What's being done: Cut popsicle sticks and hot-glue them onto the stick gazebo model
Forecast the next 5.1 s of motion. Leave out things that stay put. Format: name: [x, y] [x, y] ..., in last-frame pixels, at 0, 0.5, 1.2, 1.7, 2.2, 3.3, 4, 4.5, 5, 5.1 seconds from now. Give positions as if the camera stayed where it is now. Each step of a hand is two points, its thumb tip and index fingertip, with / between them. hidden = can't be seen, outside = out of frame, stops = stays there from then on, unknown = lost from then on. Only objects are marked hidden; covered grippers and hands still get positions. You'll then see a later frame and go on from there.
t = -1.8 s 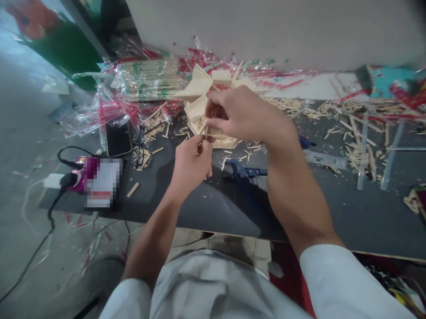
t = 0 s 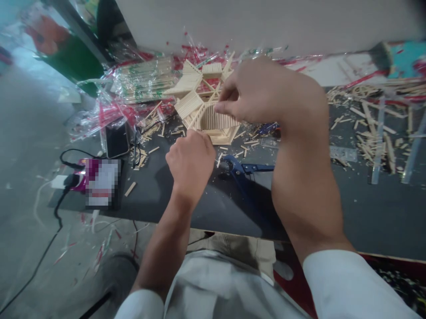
thin wooden stick: hidden hidden hidden [191, 126] [192, 126] [219, 166] [222, 164] stops
blue cutting pliers: [245, 175] [245, 175] [245, 175] [245, 175] [245, 175] [245, 175] [245, 175] [245, 175] [250, 183] [253, 179]
left hand: [200, 133]/[201, 145] [196, 137]/[198, 146] [199, 141]/[201, 145] [199, 134]/[196, 143] [197, 137]/[194, 146] [215, 171]/[211, 170] [216, 167]/[215, 172] [212, 169]/[213, 172] [208, 171]/[213, 172] [208, 171]/[213, 172]

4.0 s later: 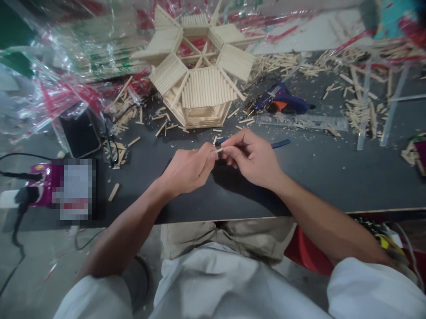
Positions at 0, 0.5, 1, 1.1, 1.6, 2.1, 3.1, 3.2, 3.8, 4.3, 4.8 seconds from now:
thin wooden stick: [219, 151] [219, 152] [221, 153] [221, 153] [220, 151] [220, 152] [217, 153] [217, 153] [225, 181] [220, 162] [212, 168]
blue cutting pliers: [277, 146] [277, 146] [248, 166] [251, 162] [238, 171] [232, 170] [229, 169] [230, 169] [242, 196] [236, 176] [231, 180]
left hand: [212, 155]/[210, 160] [208, 157]/[208, 160] [202, 160]/[207, 160] [203, 159]/[208, 160] [208, 155]/[210, 159] [213, 155]/[210, 161] [215, 154]/[206, 164] [215, 154]/[206, 164] [210, 183]/[213, 191] [211, 172]/[207, 180] [210, 185]/[211, 189]
right hand: [222, 149]/[225, 151] [227, 151]/[227, 149] [254, 178]/[256, 154] [261, 175]/[259, 163] [239, 187]/[233, 186] [231, 188]/[225, 181] [224, 184]/[226, 189] [224, 184]/[229, 193] [240, 205]/[263, 232] [235, 188]/[250, 192] [244, 200]/[229, 173]

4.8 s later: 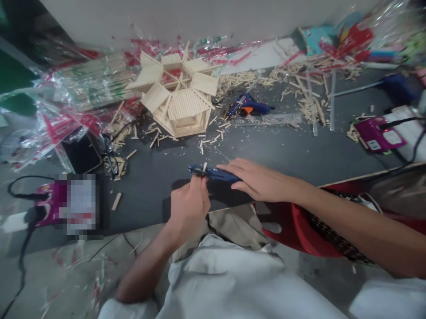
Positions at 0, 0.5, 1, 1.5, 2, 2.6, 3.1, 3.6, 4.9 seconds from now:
thin wooden stick: [204, 169] [192, 167] [194, 174] [198, 185] [187, 163] stops
blue cutting pliers: [220, 175] [202, 171] [205, 177] [213, 178] [238, 154] [242, 157] stops
blue hot glue gun: [248, 105] [248, 105] [248, 105] [248, 105] [248, 105] [248, 105] [243, 104] [236, 7] [190, 58]
left hand: [201, 180]/[204, 184] [191, 181]/[195, 184] [192, 189]/[195, 191] [193, 195]/[198, 199] [179, 164]/[178, 157] [174, 150]/[174, 146] [172, 145]/[175, 141] [176, 145]/[175, 139] [172, 145]/[170, 140]
right hand: [229, 184]/[216, 168] [206, 173]/[223, 182] [205, 178]/[223, 184] [217, 176]/[230, 183] [243, 158]/[252, 151] [244, 122]/[247, 114] [245, 111]/[251, 111] [225, 58]/[243, 20] [209, 79]/[206, 71]

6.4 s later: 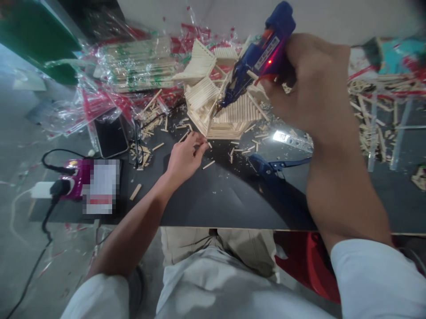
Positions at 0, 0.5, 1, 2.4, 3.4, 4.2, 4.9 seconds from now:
blue hot glue gun: [261, 55] [261, 52] [277, 40] [311, 118] stops
tiny wooden stick piece: [206, 142] [206, 141] [208, 142] [203, 148] [206, 151] [206, 147] [207, 144]
left hand: [204, 145]/[203, 144] [204, 145]/[204, 144] [210, 142]/[201, 140] [206, 150]/[197, 142] [208, 151]/[192, 148] [211, 148]/[183, 150] [211, 146]/[184, 151]
right hand: [269, 83]/[269, 75] [275, 75]/[263, 61] [279, 75]/[279, 55] [203, 155]/[204, 153] [209, 154]/[207, 157] [205, 151]/[208, 153] [208, 143]/[210, 153]

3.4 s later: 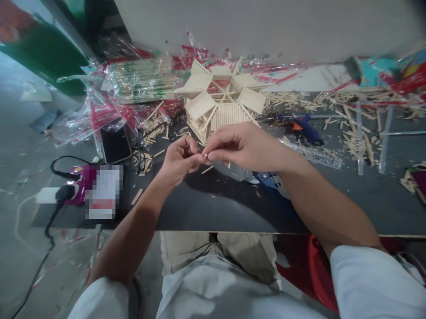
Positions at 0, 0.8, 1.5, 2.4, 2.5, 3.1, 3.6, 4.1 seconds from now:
tiny wooden stick piece: [205, 156] [205, 153] [206, 150] [214, 161] [215, 160] [210, 151] [208, 148] [207, 149]
left hand: [207, 156]/[192, 153] [209, 153]/[184, 156] [209, 151]/[185, 156] [216, 161]/[188, 160] [217, 160]/[188, 160] [211, 152]/[184, 154] stops
right hand: [208, 159]/[205, 162] [204, 157]/[206, 158] [207, 149]/[209, 159] [217, 163]/[212, 166] [216, 164]/[213, 167] [212, 154]/[213, 156] [212, 152]/[212, 155] [213, 152]/[210, 156]

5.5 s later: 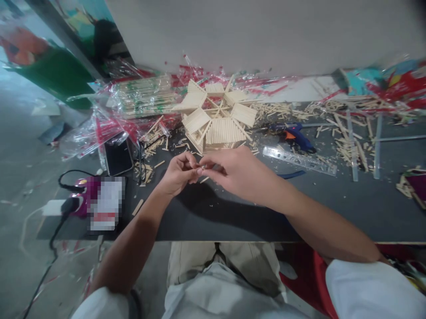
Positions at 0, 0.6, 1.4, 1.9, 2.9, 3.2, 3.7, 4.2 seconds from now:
tiny wooden stick piece: [199, 167] [210, 137] [206, 141] stops
left hand: [206, 172]/[190, 169] [208, 163]/[197, 165] [204, 159]/[199, 158] [193, 161]/[203, 147] [197, 163]/[207, 146] stops
right hand: [204, 173]/[203, 174] [211, 143]/[208, 140] [207, 147]/[206, 139] [207, 145]/[206, 142] [210, 146]/[204, 145] [212, 141]/[208, 144] [215, 139]/[205, 142] [221, 135]/[207, 138]

